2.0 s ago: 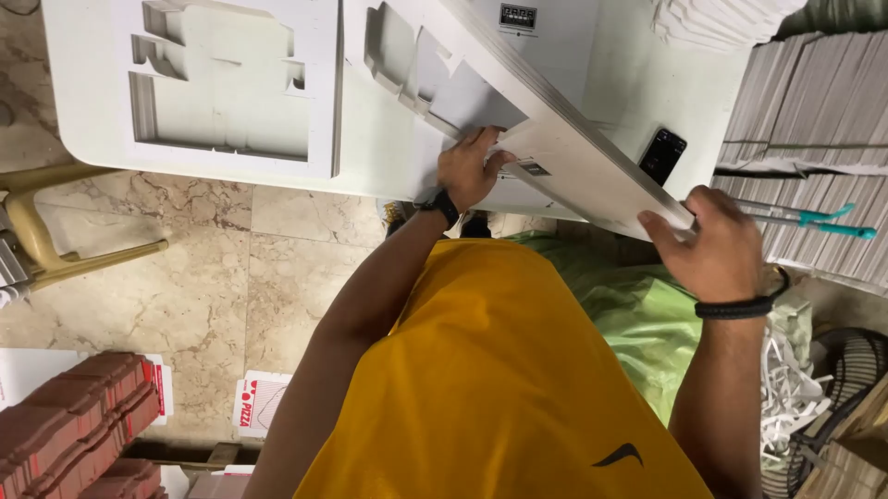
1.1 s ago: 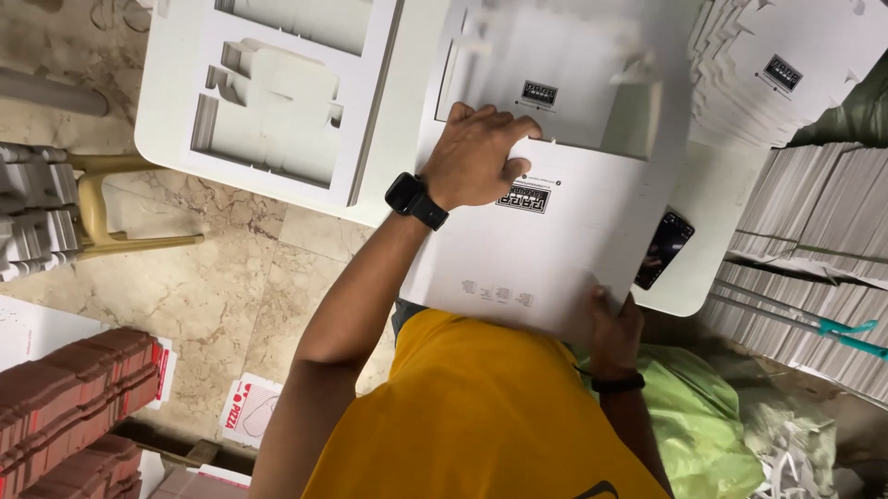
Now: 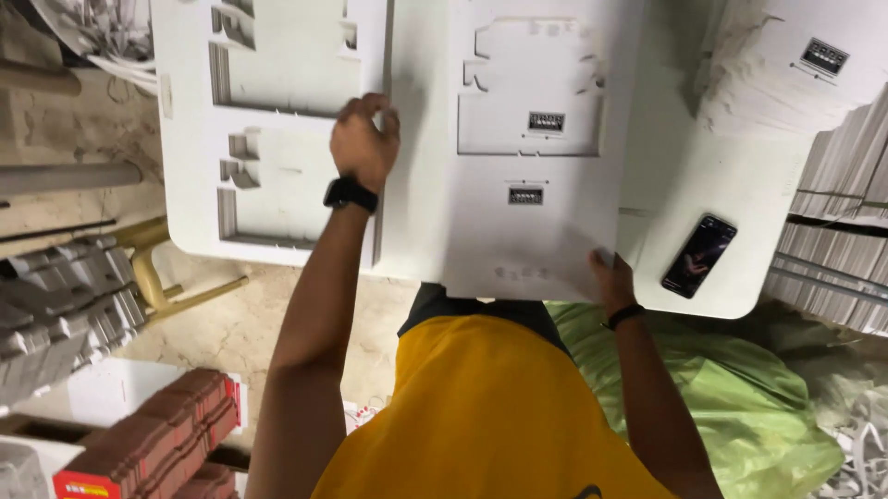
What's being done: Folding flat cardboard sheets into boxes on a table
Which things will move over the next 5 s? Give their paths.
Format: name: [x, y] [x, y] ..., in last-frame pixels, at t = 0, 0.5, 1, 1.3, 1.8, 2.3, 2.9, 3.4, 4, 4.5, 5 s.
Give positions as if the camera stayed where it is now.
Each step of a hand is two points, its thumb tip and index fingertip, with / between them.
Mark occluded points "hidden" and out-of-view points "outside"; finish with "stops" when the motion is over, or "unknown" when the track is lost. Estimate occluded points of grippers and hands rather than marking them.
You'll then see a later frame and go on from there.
stack of white die-cut cardboard sheets with black logo: [534, 152] [534, 162] [536, 168] [536, 166] [539, 173] [537, 168] [531, 173] [530, 163] stops
left hand: [389, 113]/[385, 106] [385, 14]/outside [385, 25]/outside [402, 20]/[365, 14] [368, 255]/[342, 243] [372, 247]/[353, 245] [380, 244]/[358, 237] [378, 238]/[359, 234] [379, 244]/[358, 232] [380, 242]/[358, 234] [388, 244]/[355, 229]

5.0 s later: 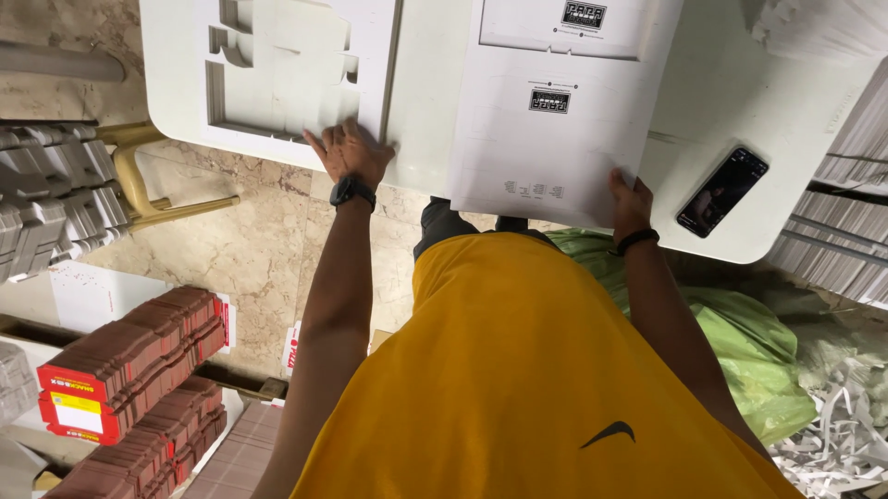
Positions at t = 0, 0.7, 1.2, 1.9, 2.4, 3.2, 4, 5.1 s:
stack of white die-cut cardboard sheets with black logo: [556, 72] [553, 73] [556, 78] [551, 89] [551, 93] [548, 95] [545, 82] [544, 83]
left hand: [390, 147]/[356, 126] [448, 174]/[440, 153] [447, 220]/[436, 166] [446, 180]/[443, 160] [464, 170]/[442, 163] [472, 161]/[447, 147] [458, 156]/[440, 152] [434, 172]/[418, 163]
right hand: [613, 167]/[613, 170] [584, 185]/[595, 191] [575, 240]/[591, 194] [583, 235]/[621, 195] [574, 208]/[592, 191] [452, 170]/[478, 189] [455, 156]/[475, 181] [459, 168]/[474, 179]

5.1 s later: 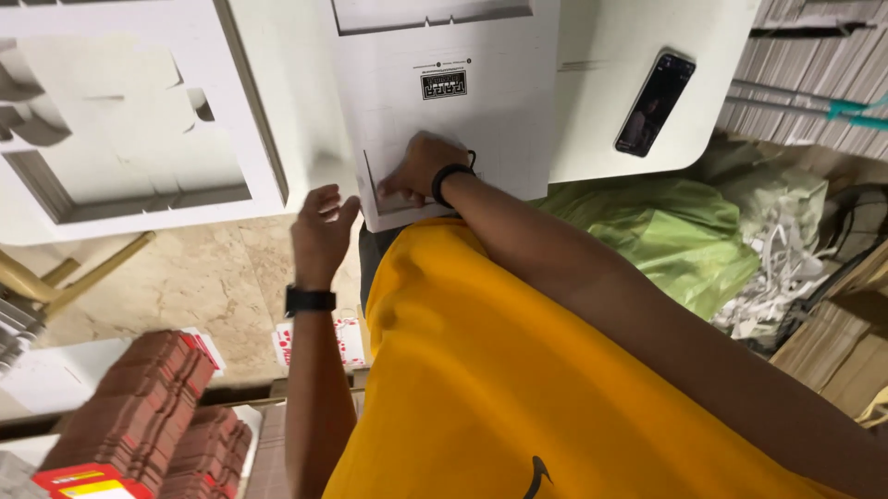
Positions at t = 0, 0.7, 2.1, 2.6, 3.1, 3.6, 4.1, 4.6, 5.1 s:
stack of white die-cut cardboard sheets with black logo: [444, 67] [486, 149] [455, 120] [455, 132] [446, 108] [437, 93] [442, 106] [449, 109] [433, 99]
left hand: [357, 200]/[335, 191] outside [416, 201]/[402, 199] [415, 195]/[402, 191] [412, 200]/[392, 203] [419, 205]/[411, 203] [425, 208]/[429, 220] [465, 199]/[463, 207] [453, 198]/[458, 205]
right hand: [383, 193]/[403, 199] [397, 203]/[418, 199] [484, 172]/[493, 178] [436, 218]/[462, 218] [434, 215]/[449, 215] [442, 203]/[444, 209] [438, 211]/[448, 210] [432, 212]/[456, 216] [496, 175]/[439, 114]

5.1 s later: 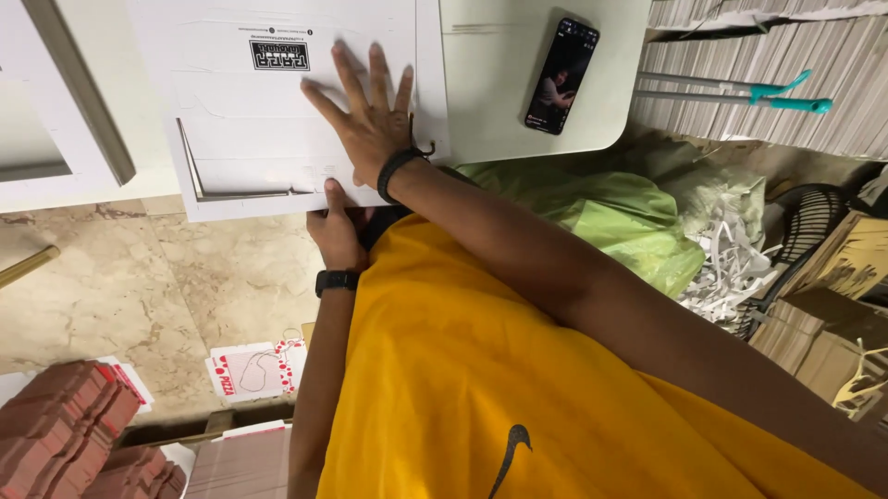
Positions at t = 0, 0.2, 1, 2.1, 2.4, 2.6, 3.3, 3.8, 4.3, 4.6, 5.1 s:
stack of white die-cut cardboard sheets with black logo: [294, 62] [286, 73] [305, 99] [293, 24] [274, 4] [276, 8] [292, 64] [274, 37] [270, 16] [270, 17] [264, 4]
left hand: [329, 178]/[344, 190] [328, 179]/[332, 200] [337, 185]/[335, 220] [382, 179]/[362, 52] [317, 143]/[362, 57] [362, 170]/[364, 51] [287, 229]/[258, 206] [146, 64]/outside [138, 63]/[128, 48] [154, 37]/[139, 48] [161, 41]/[148, 52]
right hand: [386, 156]/[305, 81] [369, 172]/[302, 76] [368, 132]/[303, 73] [387, 163]/[390, 190] [346, 153]/[364, 198] [359, 163]/[385, 198] [373, 188]/[409, 183] [372, 192]/[415, 171] [343, 148]/[361, 128] [183, 62]/[205, 103] [161, 44]/[182, 77]

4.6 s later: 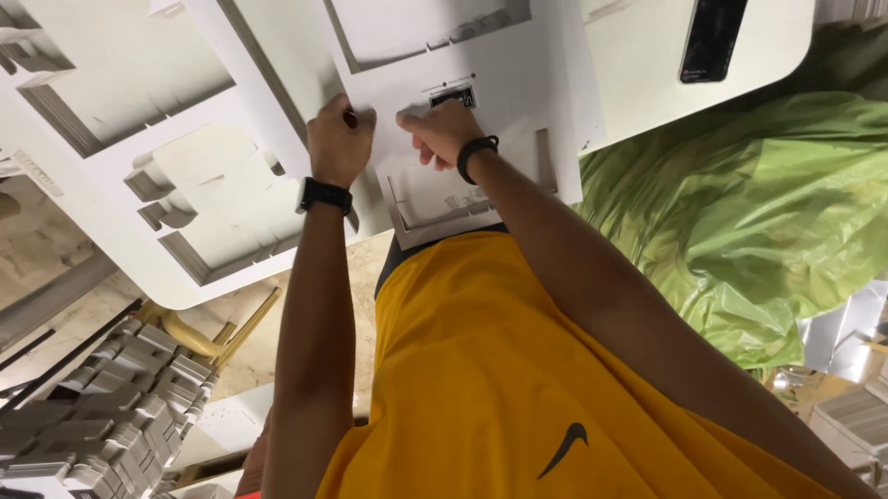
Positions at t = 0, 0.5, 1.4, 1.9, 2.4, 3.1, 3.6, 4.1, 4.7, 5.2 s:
left hand: [365, 111]/[358, 123] [371, 112]/[363, 123] [371, 113]/[334, 85] [403, 81]/[412, 57] [404, 77]/[414, 65] [415, 83]/[412, 58] [406, 88]/[414, 44] [415, 85]/[415, 65] [437, 100]/[436, 95] [424, 95]/[416, 53]
right hand: [398, 122]/[414, 149] [383, 114]/[399, 134] [390, 104]/[402, 136] [427, 79]/[429, 123] [426, 81]/[429, 114] [430, 81]/[427, 115] [422, 77]/[426, 107] [429, 83]/[426, 104] [465, 117]/[463, 110] [435, 85]/[430, 114]

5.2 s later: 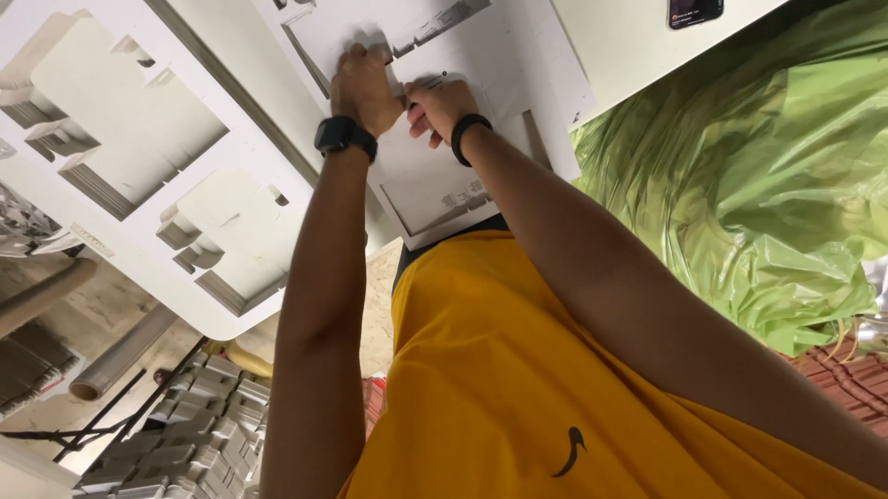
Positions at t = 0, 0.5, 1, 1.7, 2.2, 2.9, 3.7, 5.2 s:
left hand: [402, 98]/[386, 59] [407, 101]/[393, 58] [406, 107]/[396, 65] [409, 108]/[395, 70] [397, 84]/[397, 75] [385, 115]/[375, 76] [384, 121]/[371, 82] [362, 142]/[349, 149]
right hand: [404, 86]/[406, 116] [411, 84]/[413, 123] [403, 87]/[412, 120] [402, 95]/[407, 106] [407, 96]/[410, 112] [392, 97]/[407, 111] [394, 99]/[407, 106] [376, 135]/[393, 155]

